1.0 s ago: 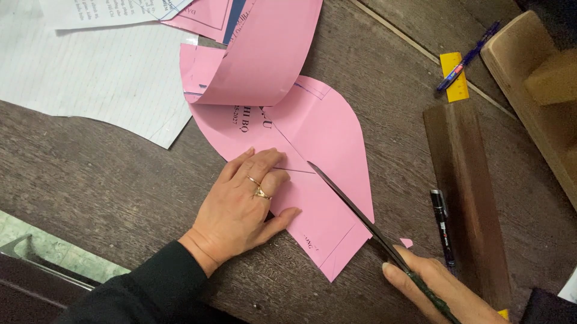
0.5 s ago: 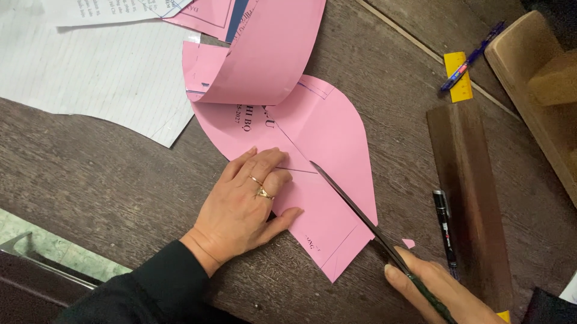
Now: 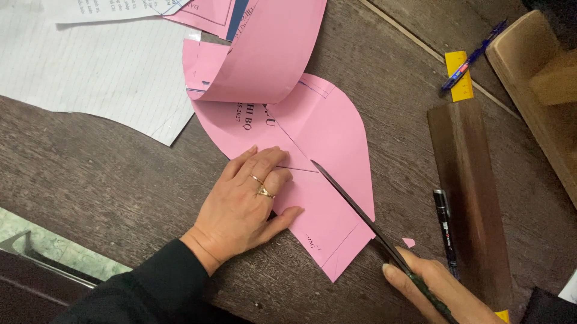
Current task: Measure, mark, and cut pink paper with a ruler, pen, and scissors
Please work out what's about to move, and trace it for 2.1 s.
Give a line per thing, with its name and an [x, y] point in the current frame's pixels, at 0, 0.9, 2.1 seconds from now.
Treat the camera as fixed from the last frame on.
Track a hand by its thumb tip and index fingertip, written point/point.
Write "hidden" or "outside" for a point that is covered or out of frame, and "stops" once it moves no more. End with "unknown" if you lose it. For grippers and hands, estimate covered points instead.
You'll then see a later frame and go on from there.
large dark metal scissors: [382, 238] [371, 231] [365, 233]
left hand: [301, 207]/[286, 175] [302, 211]/[286, 183] [281, 192]/[266, 142]
right hand: [402, 295]/[383, 249] [393, 295]/[371, 244] [375, 269]/[363, 230]

